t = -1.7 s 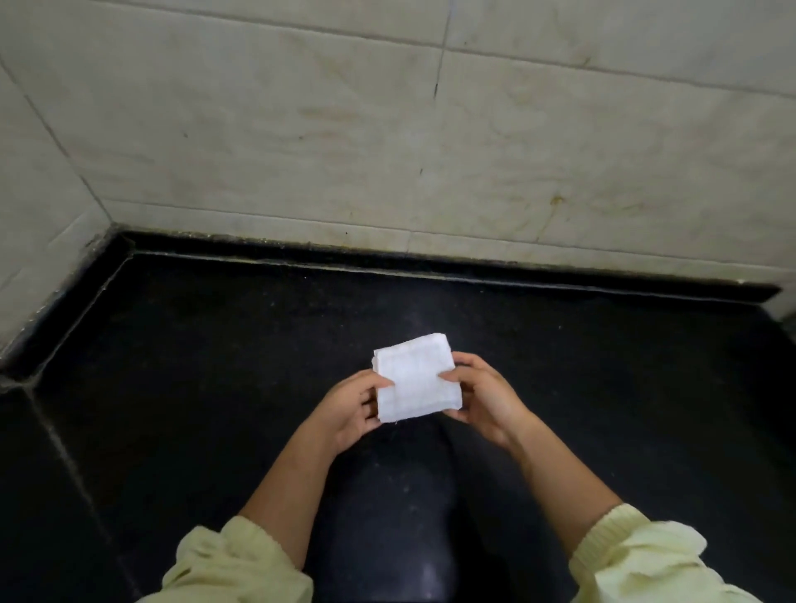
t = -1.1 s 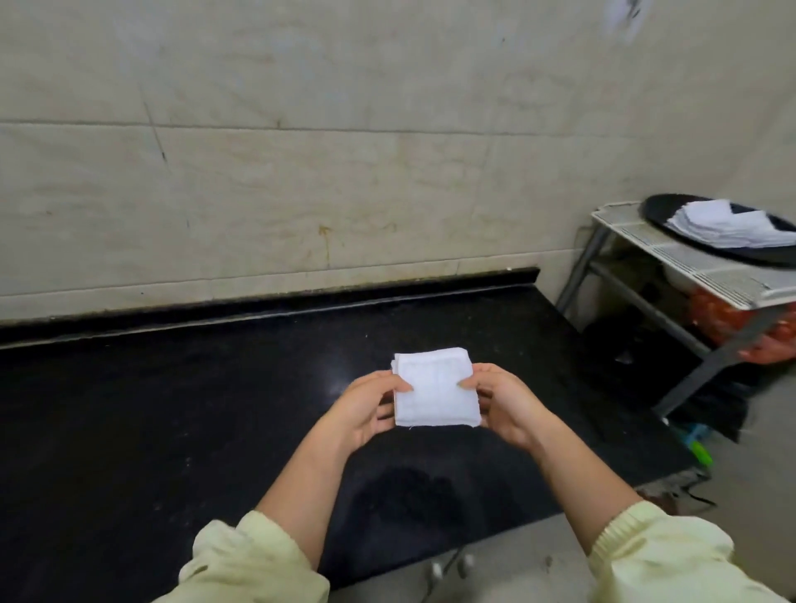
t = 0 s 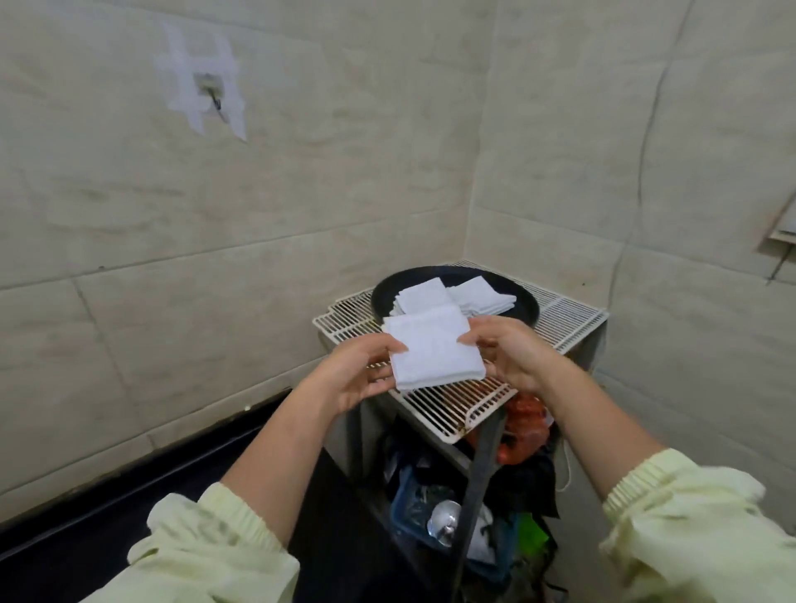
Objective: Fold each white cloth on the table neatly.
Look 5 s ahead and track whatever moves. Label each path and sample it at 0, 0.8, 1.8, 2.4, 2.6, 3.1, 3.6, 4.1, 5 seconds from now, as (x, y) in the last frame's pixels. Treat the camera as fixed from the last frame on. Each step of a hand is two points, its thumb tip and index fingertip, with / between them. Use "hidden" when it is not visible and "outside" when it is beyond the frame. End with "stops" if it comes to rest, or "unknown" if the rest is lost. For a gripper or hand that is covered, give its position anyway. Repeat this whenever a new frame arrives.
white cloth: (433, 348) (494, 262) (492, 281) (498, 283) (498, 283) hidden hidden hidden hidden
left hand: (405, 351)/(406, 342) (469, 272)/(466, 273) (466, 297)/(460, 291) (422, 287)/(416, 279) (362, 326)/(351, 321) outside unknown
right hand: (458, 343)/(448, 326) (494, 269)/(493, 263) (493, 292)/(495, 291) (443, 270)/(445, 271) (393, 303)/(392, 302) outside unknown

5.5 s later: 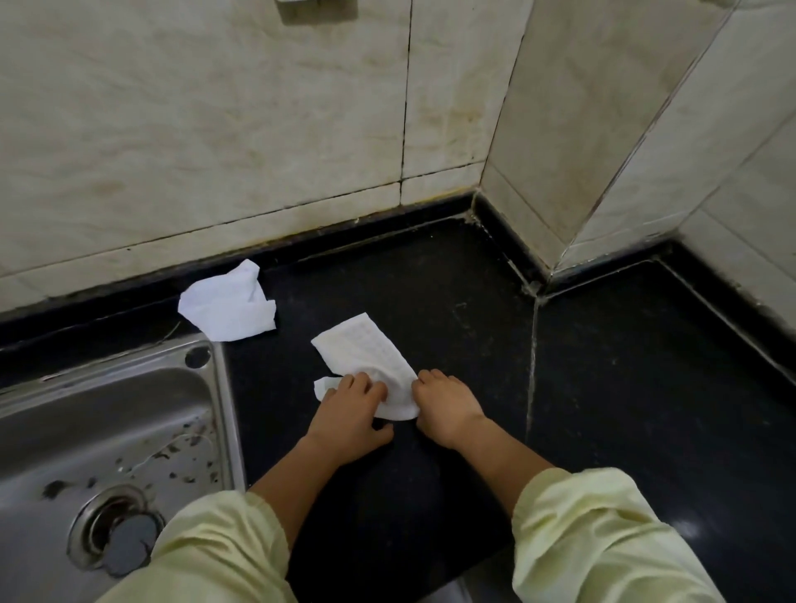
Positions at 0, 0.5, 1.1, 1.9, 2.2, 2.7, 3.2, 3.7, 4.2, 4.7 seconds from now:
white cloth: (367, 366) (399, 370) (651, 460) outside outside (720, 582) (704, 563) (709, 567) stops
left hand: (393, 422)/(386, 395) (407, 405)/(402, 399) (629, 394)/(610, 407) (790, 503)/(769, 502) (711, 589)/(677, 575) (671, 523)/(660, 521) (660, 490)/(651, 487) (659, 494)/(636, 475) (656, 554)/(626, 528) (652, 555)/(651, 508)
right hand: (422, 406)/(415, 387) (456, 404)/(461, 399) outside outside outside outside outside outside outside outside

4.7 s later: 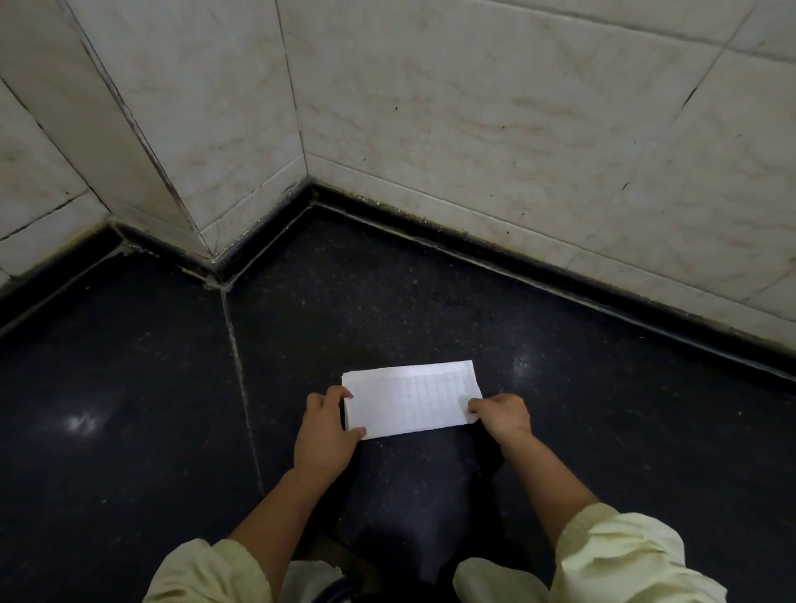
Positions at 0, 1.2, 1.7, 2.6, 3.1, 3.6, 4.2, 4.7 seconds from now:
white cloth: (412, 399) (378, 396) (375, 397) (379, 403) (381, 395) (453, 415) (694, 542) outside
left hand: (364, 426)/(350, 395) (348, 419)/(346, 404) (339, 400)/(344, 400) (351, 427)/(338, 396) (354, 403)/(359, 407) (425, 420)/(432, 403) (657, 520)/(675, 492) outside
right hand: (471, 405)/(479, 415) (363, 401)/(364, 394) (360, 400)/(354, 400) (408, 400)/(414, 393) (390, 386)/(394, 384) (475, 422)/(477, 400) (747, 592)/(763, 558) outside

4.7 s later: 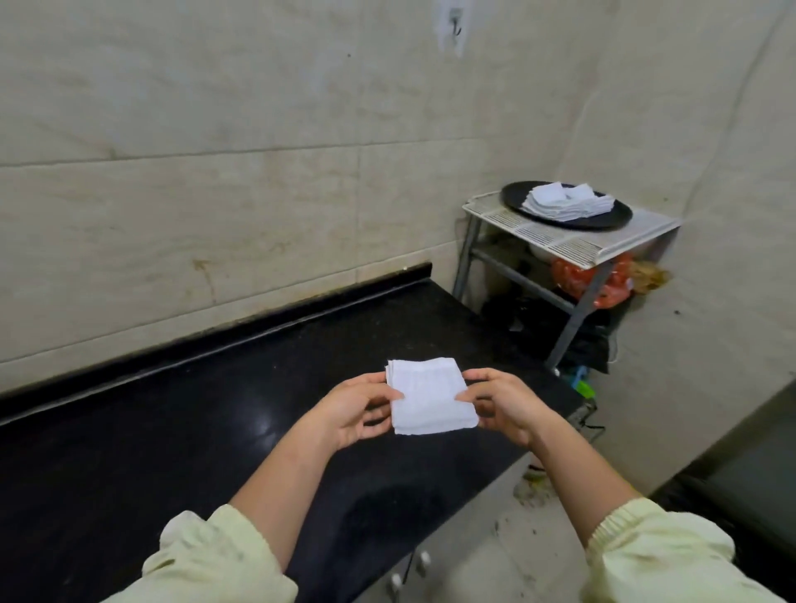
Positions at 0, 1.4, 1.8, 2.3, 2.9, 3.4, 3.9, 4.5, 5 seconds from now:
white cloth: (430, 397) (619, 186) (604, 172) (583, 192) (578, 195) (578, 195) hidden hidden hidden
left hand: (401, 399)/(403, 376) (615, 181)/(615, 172) (604, 170)/(605, 161) (582, 193)/(578, 186) (575, 185)/(566, 183) (519, 208)/(505, 207) (423, 371)/(400, 371) outside unknown
right hand: (457, 402)/(455, 379) (639, 185)/(631, 178) (618, 172)/(612, 168) (599, 190)/(598, 184) (601, 181)/(601, 177) (545, 206)/(532, 198) (448, 341)/(421, 322) outside unknown

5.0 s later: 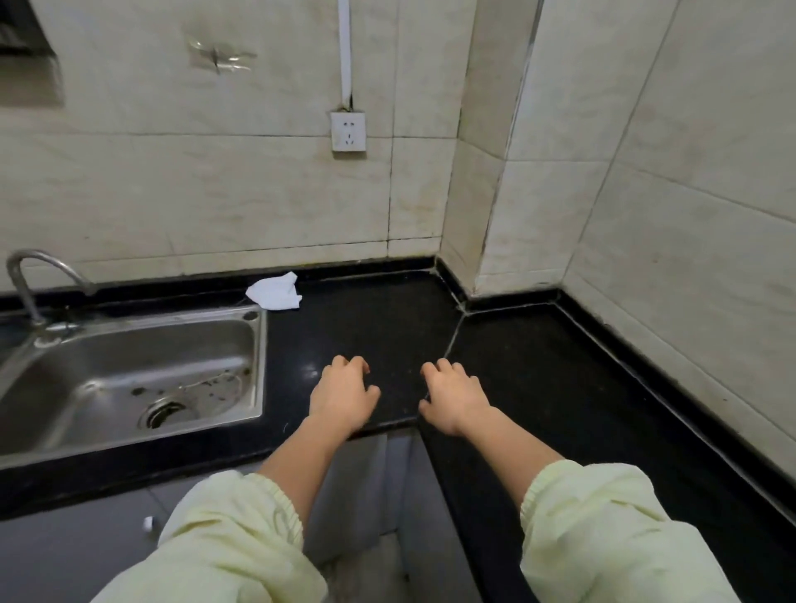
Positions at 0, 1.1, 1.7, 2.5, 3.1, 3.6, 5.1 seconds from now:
white cloth: (275, 293) (274, 281) (272, 283) (349, 281) (448, 288) (474, 329) (474, 371)
left hand: (373, 381)/(364, 365) (274, 294)/(274, 286) (273, 303)/(271, 296) (347, 278)/(345, 280) (422, 269)/(422, 274) (441, 329)/(438, 329) (447, 344)/(447, 336)
right hand: (421, 398)/(424, 371) (301, 294)/(309, 293) (291, 302)/(295, 298) (377, 279)/(384, 271) (495, 293)/(509, 295) (520, 364)/(529, 361) (527, 389)/(533, 403)

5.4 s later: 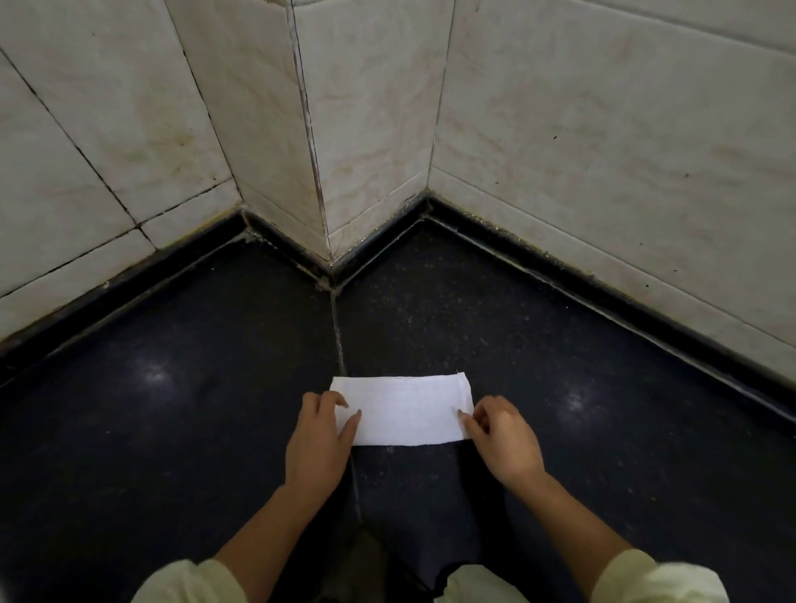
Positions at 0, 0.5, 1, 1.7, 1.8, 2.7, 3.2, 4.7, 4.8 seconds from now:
white cloth: (403, 410) (401, 413) (405, 418) (403, 423) (398, 423) (368, 424) (371, 427) (446, 431) (467, 437)
left hand: (356, 411)/(344, 401) (342, 431)/(328, 427) (347, 445)/(333, 428) (346, 444)/(333, 433) (345, 441)/(332, 431) (343, 444)/(334, 439) (329, 419)/(329, 424) (420, 439)/(425, 427) (440, 441)/(446, 422)
right hand: (464, 410)/(479, 424) (464, 431)/(482, 432) (474, 442)/(484, 431) (462, 410)/(469, 391) (448, 406)/(455, 387) (352, 433)/(359, 394) (410, 401)/(408, 393) (475, 428)/(470, 406) (499, 437)/(495, 414)

